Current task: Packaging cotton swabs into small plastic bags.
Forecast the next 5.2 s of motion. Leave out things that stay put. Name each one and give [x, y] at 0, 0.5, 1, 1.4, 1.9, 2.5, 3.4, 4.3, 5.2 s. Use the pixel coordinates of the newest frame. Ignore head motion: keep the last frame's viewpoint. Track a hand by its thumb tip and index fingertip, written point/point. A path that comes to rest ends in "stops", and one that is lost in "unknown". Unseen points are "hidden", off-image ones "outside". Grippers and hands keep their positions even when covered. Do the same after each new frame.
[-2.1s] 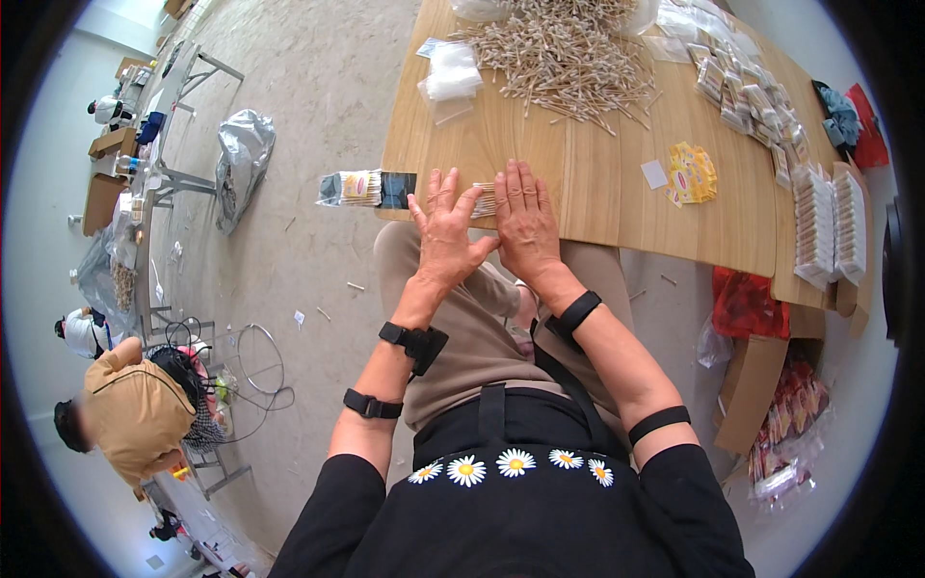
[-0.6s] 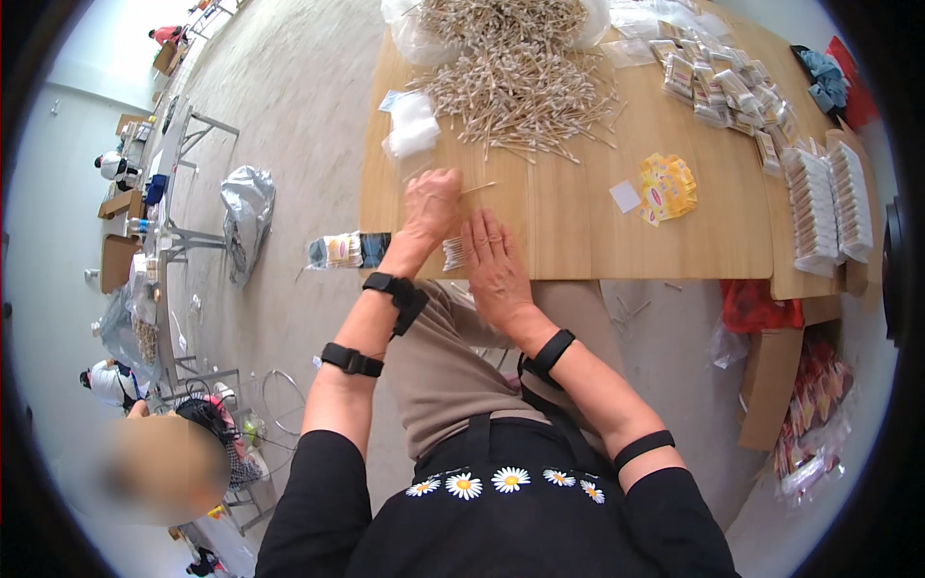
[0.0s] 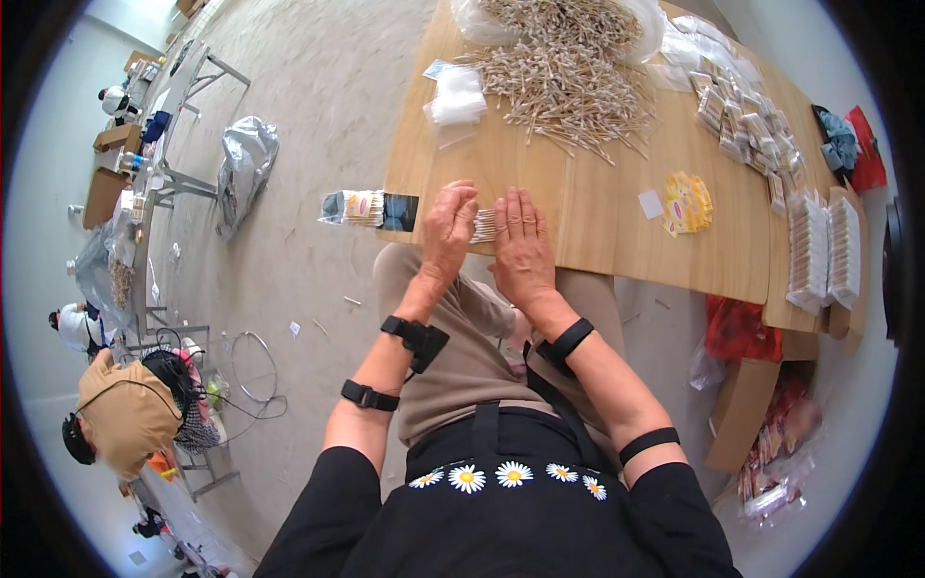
clear swab bag with yellow label: [353, 208] [353, 208] [353, 208] [353, 208] [353, 208] [353, 208] [368, 213] [373, 214] [367, 209]
row of cotton swabs: [488, 225] [483, 218] [489, 220] [500, 219] [513, 217] [495, 219] [503, 229] [402, 211] [416, 210]
left hand: [476, 204]/[479, 197] [469, 191]/[480, 178] [481, 241]/[482, 197] [496, 241]/[491, 191] [492, 247]/[485, 195] [403, 250]/[388, 236] [361, 194]/[365, 201] [361, 200]/[371, 204] [361, 195]/[363, 198]
right hand: [495, 261]/[502, 201] [483, 245]/[497, 198] [488, 240]/[500, 193] [503, 250]/[506, 193] [517, 261]/[531, 191] [500, 260]/[504, 195] [500, 270]/[509, 201] [403, 232]/[413, 185] [408, 252]/[432, 186]

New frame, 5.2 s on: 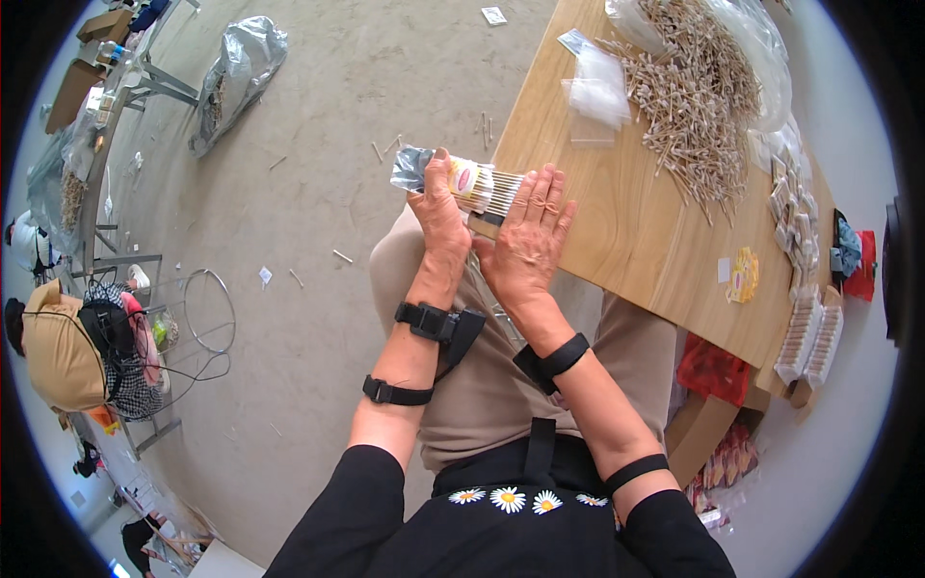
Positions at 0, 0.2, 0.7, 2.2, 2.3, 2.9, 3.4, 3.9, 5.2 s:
row of cotton swabs: [503, 194] [504, 192] [491, 186] [487, 186] [484, 185] [483, 186] hidden hidden hidden
left hand: [440, 153]/[437, 158] [441, 153]/[440, 158] [439, 155]/[440, 157] [425, 150]/[428, 153] [423, 150]/[430, 154] [418, 151]/[429, 154] [457, 154]/[447, 158] [429, 151]/[430, 156] [442, 151]/[441, 157]
right hand: [474, 239]/[536, 175] [475, 232]/[534, 174] [471, 218]/[520, 169] [468, 229]/[509, 163] [473, 230]/[509, 162] [470, 242]/[504, 173] [478, 219]/[506, 169] [478, 231]/[502, 170] [469, 214]/[488, 163]

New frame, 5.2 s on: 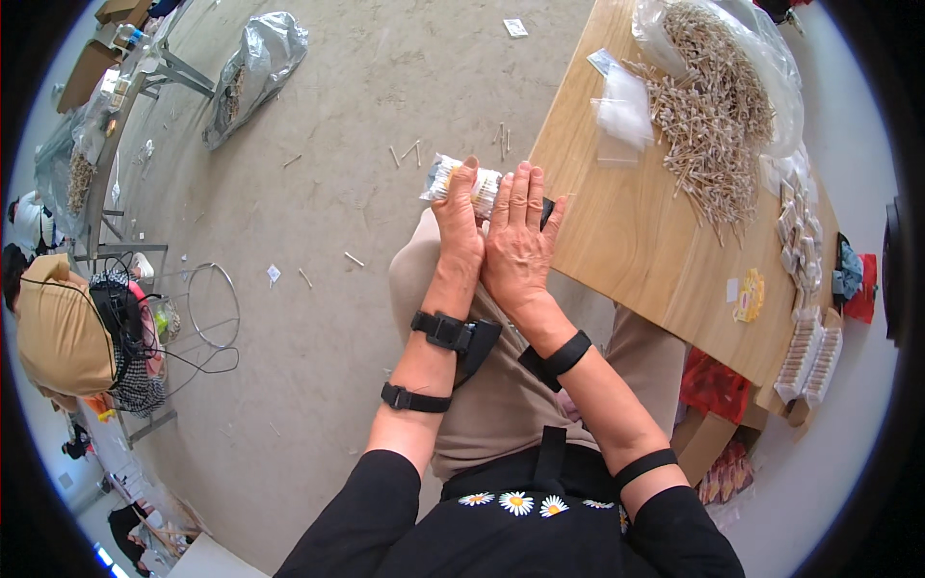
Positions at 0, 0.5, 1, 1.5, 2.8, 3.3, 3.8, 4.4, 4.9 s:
clear swab bag with yellow label: [464, 185] [462, 186] [450, 182] [369, 206] [603, 349] [609, 353] [628, 340] [643, 348] [655, 348]
left hand: [467, 162]/[465, 168] [464, 162]/[463, 167] [451, 162]/[457, 164] [337, 180]/[354, 189] [631, 322]/[620, 320] [630, 321]/[617, 325] [623, 286]/[614, 295] [642, 300]/[628, 305] [649, 327]/[645, 316]
right hand: [490, 226]/[511, 176] [485, 221]/[504, 173] [482, 217]/[485, 172] [422, 230]/[394, 173] [672, 395]/[683, 394] [667, 398]/[681, 400] [641, 390]/[643, 380] [662, 382]/[656, 386] [664, 378]/[655, 378]

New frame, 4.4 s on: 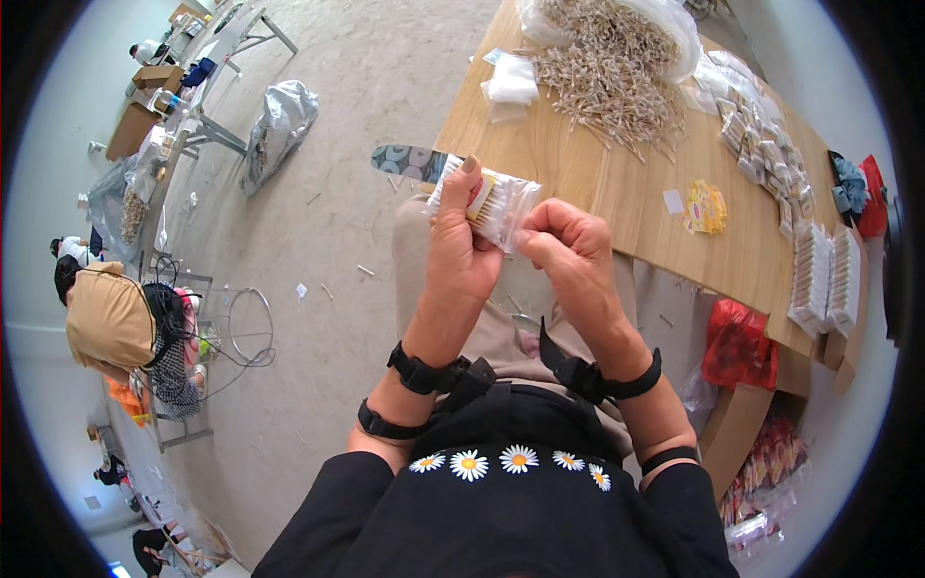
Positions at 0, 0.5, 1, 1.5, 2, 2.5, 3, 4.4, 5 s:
clear swab bag with yellow label: [486, 202] [486, 193] [526, 225] [538, 228] [534, 231] [561, 240] [558, 247] [559, 251] [563, 254]
left hand: [461, 162]/[465, 176] [456, 169]/[474, 175] [523, 223]/[529, 165] [523, 222]/[530, 191] [528, 228]/[543, 193] [533, 224]/[536, 188] [536, 230]/[544, 195] [522, 242]/[524, 207] [538, 242]/[544, 209]
right hand: [523, 234]/[523, 241] [511, 221]/[511, 229] [562, 239]/[573, 241] [566, 240]/[573, 231] [566, 233]/[569, 230] [536, 276]/[535, 252] [542, 283]/[541, 265] [549, 289]/[545, 268] [549, 289]/[549, 271]

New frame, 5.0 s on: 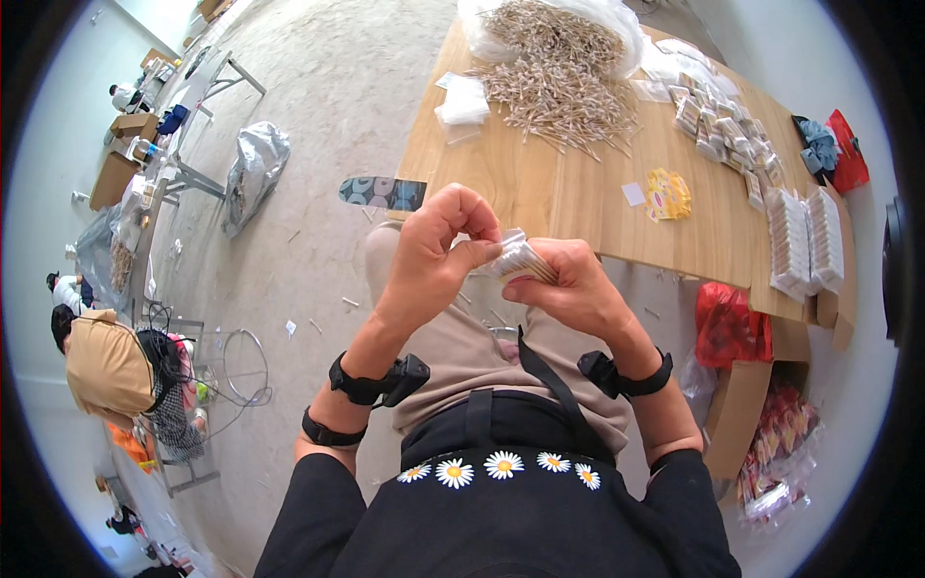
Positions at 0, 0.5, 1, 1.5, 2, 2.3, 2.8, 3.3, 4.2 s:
clear swab bag with yellow label: [519, 259] [522, 259] [538, 238] [540, 230] [544, 190] [547, 185] [542, 212] [547, 219] [549, 212]
left hand: [493, 250]/[493, 219] [512, 237]/[515, 200] [502, 239]/[496, 206] [520, 230]/[518, 215] [521, 207]/[515, 197] [516, 224]/[509, 215] [541, 221]/[537, 213] [547, 233]/[544, 214] [535, 222]/[533, 197]
right hand: [511, 294]/[508, 277] [514, 291]/[512, 276] [523, 274]/[518, 255] [551, 238]/[551, 214] [551, 192]/[556, 190] [555, 187]/[561, 188] [569, 189]/[566, 202] [563, 188]/[562, 204] [587, 186]/[574, 206]

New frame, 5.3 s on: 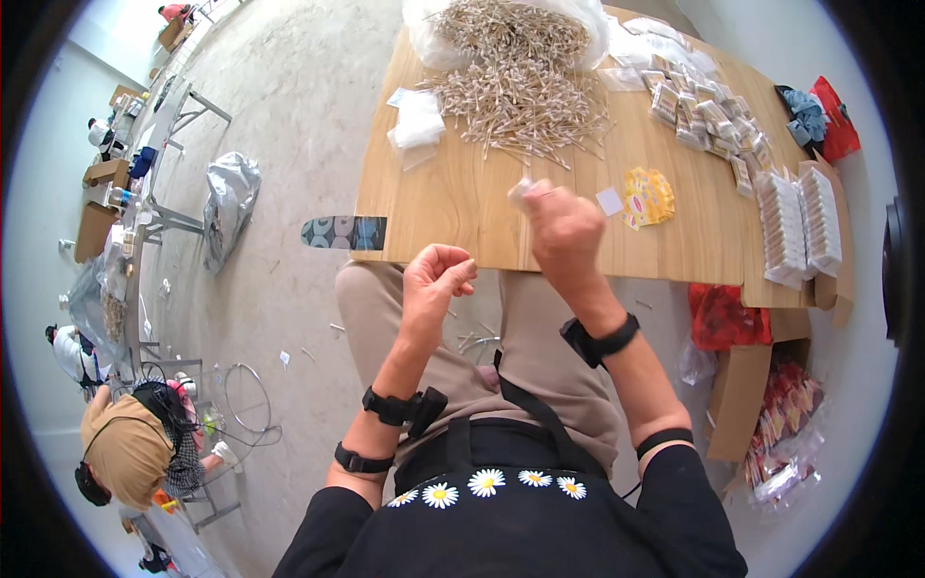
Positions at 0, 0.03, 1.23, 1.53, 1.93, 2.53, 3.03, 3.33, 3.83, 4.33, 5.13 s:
empty clear zip bag: [418, 155] [418, 155] [460, 227] [466, 221] [414, 251] [295, 248] [316, 241] [317, 254] [285, 265] [317, 250] [316, 252]
left hand: [468, 262]/[465, 256] [471, 262]/[469, 257] [456, 267]/[452, 238] [438, 273]/[429, 263] [420, 265]/[419, 261] [294, 243]/[292, 250] [326, 246]/[319, 246] [342, 263]/[334, 251] [290, 249]/[287, 264] [340, 257]/[331, 247] [341, 264]/[335, 275]
right hand: [534, 197]/[541, 204] [526, 208]/[535, 215] [487, 231]/[501, 226] [475, 224]/[484, 221] [422, 249]/[427, 246] [418, 253]/[426, 247] [357, 246]/[365, 249] [353, 261]/[357, 264] [422, 243]/[430, 247] [349, 246]/[352, 254] [345, 258]/[356, 265]

